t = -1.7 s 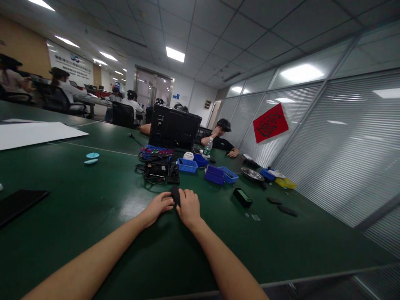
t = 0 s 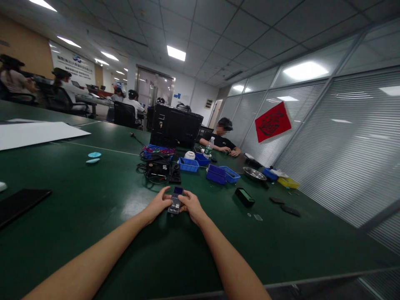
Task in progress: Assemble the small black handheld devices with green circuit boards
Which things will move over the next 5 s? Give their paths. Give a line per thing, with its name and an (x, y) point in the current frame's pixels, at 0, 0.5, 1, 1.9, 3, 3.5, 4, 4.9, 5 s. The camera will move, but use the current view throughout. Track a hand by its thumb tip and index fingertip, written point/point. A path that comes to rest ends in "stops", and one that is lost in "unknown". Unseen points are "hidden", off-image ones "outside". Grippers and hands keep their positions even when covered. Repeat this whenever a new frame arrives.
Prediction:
black handheld device casing: (176, 202) (179, 200) (179, 200) (162, 197) (79, 180) (87, 180) (95, 181) (168, 192) (172, 192)
left hand: (172, 202)/(171, 187) (175, 202)/(175, 197) (174, 201)/(174, 191) (163, 204)/(159, 187) (91, 183)/(75, 179) unknown
right hand: (179, 196)/(179, 192) (181, 197)/(182, 199) (183, 194)/(184, 191) (197, 195)/(195, 192) (198, 195)/(195, 193) (200, 195)/(194, 192) (199, 195)/(193, 195) (189, 196)/(182, 195) (185, 196)/(181, 191)

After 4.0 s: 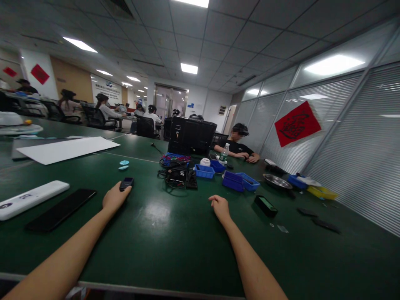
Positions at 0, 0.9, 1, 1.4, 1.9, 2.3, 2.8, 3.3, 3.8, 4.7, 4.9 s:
black handheld device casing: (126, 184) (186, 197) (189, 197) (197, 199) (221, 198) (225, 192) (199, 207) (197, 209) (197, 212) stops
left hand: (130, 185)/(123, 183) (188, 201)/(182, 195) (189, 200)/(186, 195) (187, 207)/(192, 201) (188, 208)/(192, 203) (188, 209)/(192, 204) (188, 212)/(193, 194) (192, 216)/(192, 200) (192, 218)/(194, 205) stops
right hand: (215, 201)/(209, 201) (206, 201)/(199, 200) (202, 200)/(197, 196) (197, 206)/(204, 192) (221, 204)/(229, 197) (225, 198)/(234, 191) (206, 201)/(204, 206) (222, 192)/(218, 196) (224, 201)/(227, 197) (227, 198)/(230, 199) (227, 199)/(232, 197)

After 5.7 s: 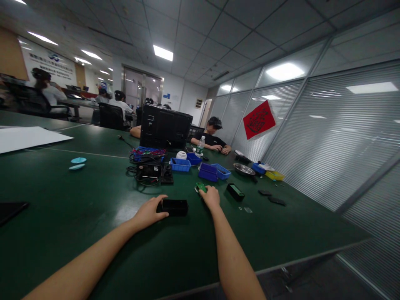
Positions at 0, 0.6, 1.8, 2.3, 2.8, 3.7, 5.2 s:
black handheld device casing: (173, 207) (173, 207) (174, 208) (174, 209) (173, 209) (184, 194) (169, 196)
green circuit board with display: (201, 187) (186, 186) (175, 201) (175, 201) (175, 202) (185, 190) hidden
left hand: (166, 214)/(167, 198) (166, 214)/(167, 201) (166, 214)/(167, 200) (166, 213)/(167, 201) (166, 213)/(167, 201) (163, 207)/(163, 195) (155, 203)/(160, 199)
right hand: (201, 190)/(206, 188) (192, 190)/(191, 185) (182, 207)/(179, 197) (180, 207)/(178, 198) (180, 207)/(177, 199) (184, 197)/(189, 192) (173, 198)/(173, 188)

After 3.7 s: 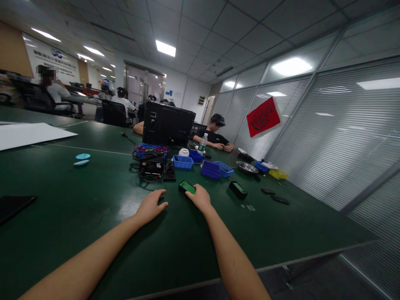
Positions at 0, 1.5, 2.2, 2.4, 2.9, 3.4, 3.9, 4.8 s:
black handheld device casing: (187, 191) (172, 193) (167, 197) (167, 196) (166, 195) (164, 197) (155, 193) (90, 184)
left hand: (166, 203)/(166, 192) (158, 199)/(163, 195) (167, 197)/(163, 188) (168, 199)/(163, 187) (167, 200)/(164, 185) (168, 207)/(163, 185) (156, 202)/(153, 183) (82, 174)/(62, 173)
right hand: (187, 194)/(192, 189) (176, 194)/(177, 185) (174, 199)/(171, 194) (175, 199)/(172, 195) (174, 199)/(172, 196) (172, 202)/(167, 196) (172, 204)/(165, 199) (194, 193)/(189, 194)

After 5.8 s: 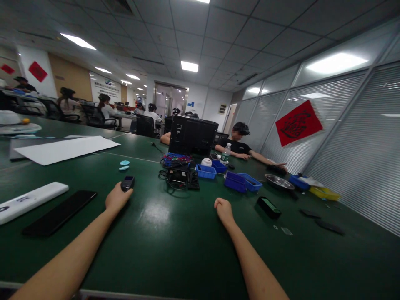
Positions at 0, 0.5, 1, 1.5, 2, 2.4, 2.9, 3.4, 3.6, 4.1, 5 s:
black handheld device casing: (127, 183) (144, 190) (164, 198) (186, 203) (197, 203) (204, 199) (211, 199) (226, 198) (226, 197) (233, 190) (205, 204)
left hand: (132, 188)/(125, 184) (146, 195)/(140, 189) (164, 204)/(160, 194) (185, 213)/(182, 200) (199, 215)/(195, 205) (201, 228)/(205, 212) (198, 223)/(202, 214) (197, 223)/(202, 215) (197, 224)/(202, 215) (197, 224)/(202, 216) (196, 224)/(201, 207)
right hand: (220, 207)/(216, 208) (217, 208)/(213, 210) (204, 213)/(200, 217) (203, 214)/(199, 218) (205, 206)/(201, 206) (205, 201)/(208, 194) (213, 205)/(217, 199) (227, 203)/(232, 202) (227, 204)/(232, 202) (231, 193)/(239, 194) (210, 199)/(211, 199)

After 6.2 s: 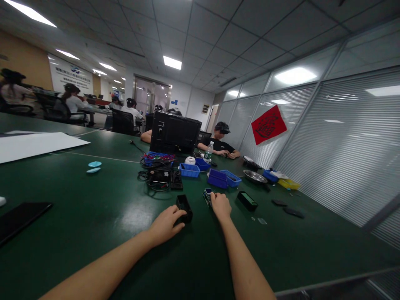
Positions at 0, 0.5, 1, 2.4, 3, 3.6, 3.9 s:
green circuit board with display: (208, 196) (205, 196) (209, 197) (199, 199) (194, 202) (194, 192) (187, 203)
left hand: (183, 225)/(187, 215) (182, 226)/(188, 214) (182, 226)/(188, 214) (180, 219)/(186, 203) (176, 217)/(178, 195) stops
right hand: (213, 193)/(214, 197) (204, 200)/(208, 196) (209, 195)/(212, 195) (201, 204)/(200, 195) (198, 207)/(197, 199) (199, 198)/(198, 191) (194, 209)/(192, 201)

